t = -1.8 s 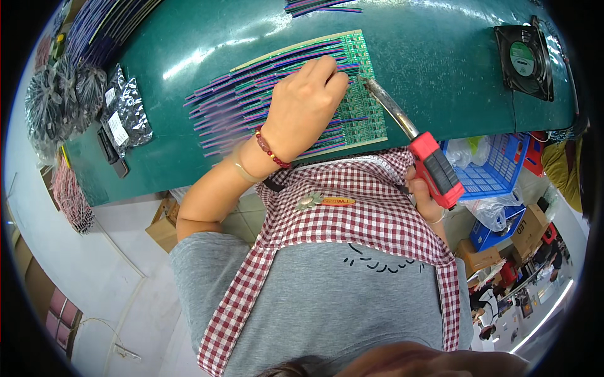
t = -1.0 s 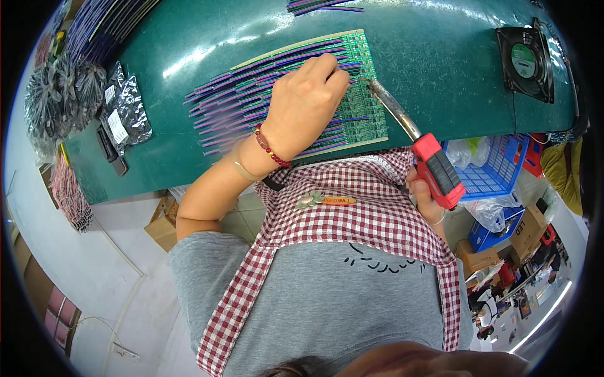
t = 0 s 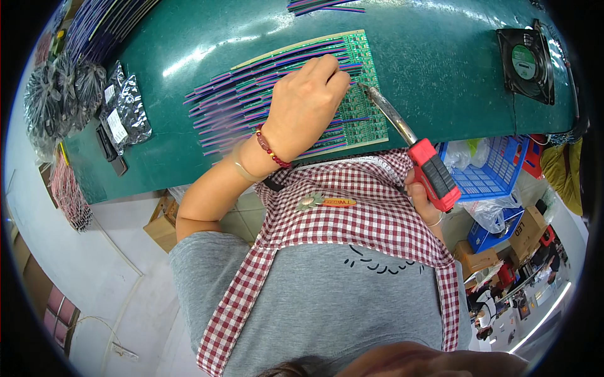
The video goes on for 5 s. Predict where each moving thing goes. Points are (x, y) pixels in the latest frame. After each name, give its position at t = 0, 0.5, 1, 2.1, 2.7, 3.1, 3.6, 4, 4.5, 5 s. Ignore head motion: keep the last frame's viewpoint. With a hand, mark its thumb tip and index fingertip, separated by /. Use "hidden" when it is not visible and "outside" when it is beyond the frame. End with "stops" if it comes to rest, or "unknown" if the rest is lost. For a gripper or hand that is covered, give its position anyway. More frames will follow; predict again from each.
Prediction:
red and black soldering gun: (425, 160) (440, 161) (448, 164) (428, 161) (433, 164) (425, 162) (424, 164) (425, 167) (424, 164) (431, 166)
short multicolored ribbon wire: (352, 120) (352, 120) (354, 91) stops
left hand: (341, 87)/(340, 83) (341, 92)/(342, 86) (347, 103)/(346, 96) (345, 94)/(344, 91) stops
right hand: (405, 183)/(407, 177) (418, 185)/(416, 174) (427, 188)/(423, 173) (408, 184)/(406, 177) (418, 187)/(413, 179) (407, 185)/(407, 179) (407, 187)/(406, 181) (407, 190)/(406, 185) (408, 188)/(407, 182) (412, 189)/(410, 182)

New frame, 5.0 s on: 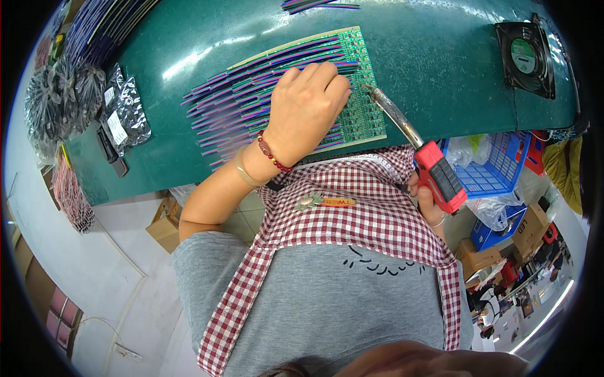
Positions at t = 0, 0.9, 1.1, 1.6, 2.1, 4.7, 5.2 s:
red and black soldering gun: (431, 163) (447, 161) (449, 161) (436, 161) (423, 161) (429, 169) (440, 171)
left hand: (344, 92)/(341, 88) (335, 77)/(333, 72) (335, 76)/(335, 68) (342, 100)/(342, 97) stops
right hand: (412, 186)/(411, 180) (428, 185)/(423, 171) (430, 186)/(424, 169) (424, 188)/(415, 173) (406, 185)/(405, 179) (410, 191)/(410, 185) (415, 192)/(417, 181)

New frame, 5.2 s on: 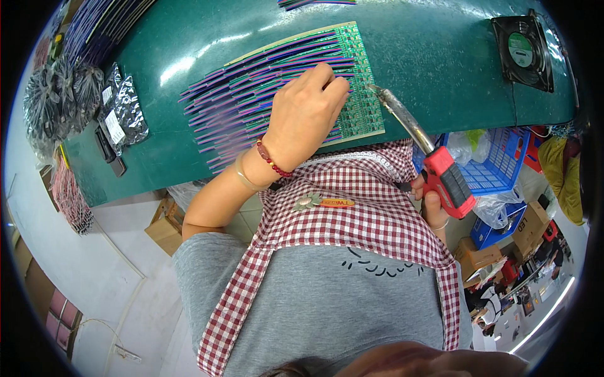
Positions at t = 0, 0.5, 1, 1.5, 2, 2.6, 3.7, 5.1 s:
red and black soldering gun: (440, 168) (551, 179) (564, 149) (432, 166) (422, 163) (433, 165) (454, 161) (429, 171)
right hand: (416, 189)/(418, 178) (541, 197)/(540, 165) (553, 138)/(551, 128) (414, 187)/(412, 181) (407, 182)/(407, 175) (414, 183)/(413, 175) (450, 197)/(437, 155) (408, 192)/(408, 186)

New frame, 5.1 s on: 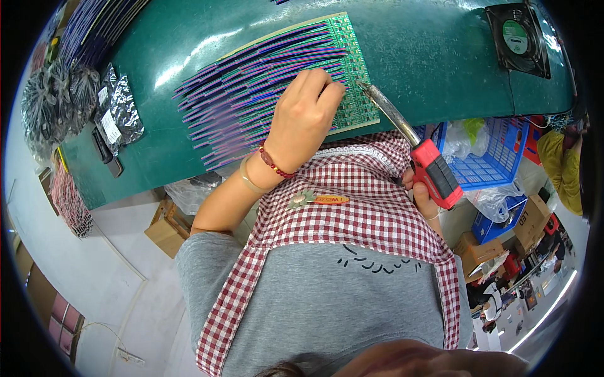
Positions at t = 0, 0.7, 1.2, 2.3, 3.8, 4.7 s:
red and black soldering gun: (427, 161) (421, 160) (421, 162) (433, 167) (462, 118) (485, 106)
left hand: (337, 96)/(338, 91) (338, 94)/(337, 90) (337, 94)/(336, 90) (337, 94)/(337, 89) (374, 109)/(366, 106) (461, 60)/(442, 50)
right hand: (406, 183)/(405, 178) (404, 183)/(404, 178) (403, 184)/(404, 179) (410, 188)/(409, 179) (429, 152)/(435, 120) (452, 127)/(481, 115)

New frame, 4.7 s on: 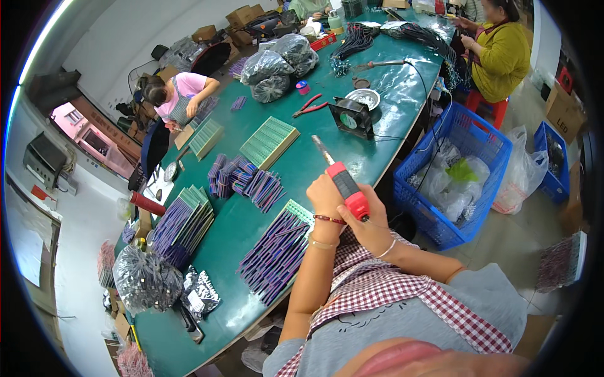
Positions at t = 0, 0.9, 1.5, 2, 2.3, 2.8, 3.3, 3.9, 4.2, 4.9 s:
red and black soldering gun: (342, 182) (317, 160) (303, 176) (316, 166) (321, 175) (364, 139) (377, 156) (375, 174) (374, 181) (373, 181)
short multicolored ribbon wire: (293, 229) (293, 229) (293, 229) (293, 229) (293, 229) (293, 229) (293, 229) (293, 229) (291, 216) (291, 214)
left hand: (343, 176)/(334, 183) (324, 167)/(320, 178) (312, 169)/(312, 182) (326, 173)/(321, 183) (324, 183)/(322, 190) (290, 202)/(289, 204) (293, 218)/(288, 216) (300, 225)/(297, 225) (303, 224)/(298, 221) (304, 229)/(301, 226)
right hand: (339, 206)/(349, 186) (318, 189)/(324, 167) (310, 195)/(314, 171) (316, 192)/(324, 172) (319, 202)/(327, 183) (352, 171)/(355, 159) (367, 183)/(371, 167) (367, 200)/(370, 185) (368, 206)/(371, 192) (366, 205)/(369, 192)

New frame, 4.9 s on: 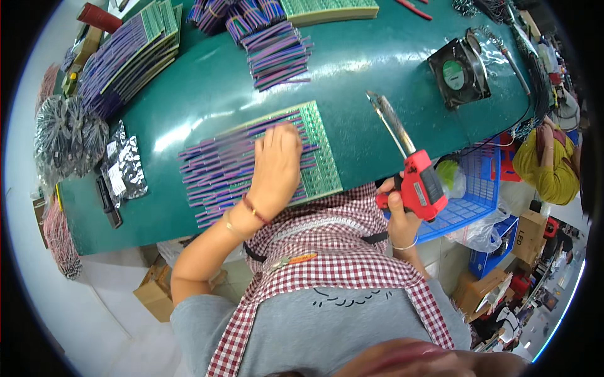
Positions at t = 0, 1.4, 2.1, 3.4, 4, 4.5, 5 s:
red and black soldering gun: (417, 173) (409, 194) (394, 199) (393, 206) (396, 209) (393, 213) (414, 198)
left hand: (296, 149)/(296, 145) (311, 157)/(312, 152) (308, 159)/(310, 155) (309, 158)/(310, 154) (308, 158)/(309, 155) (308, 158)/(309, 155) (310, 154)/(310, 150)
right hand: (393, 195)/(400, 173) (398, 218)/(390, 199) (384, 224)/(380, 205) (378, 230)/(377, 223) (378, 232)/(378, 228) (375, 234)/(376, 228) (399, 222)/(397, 197)

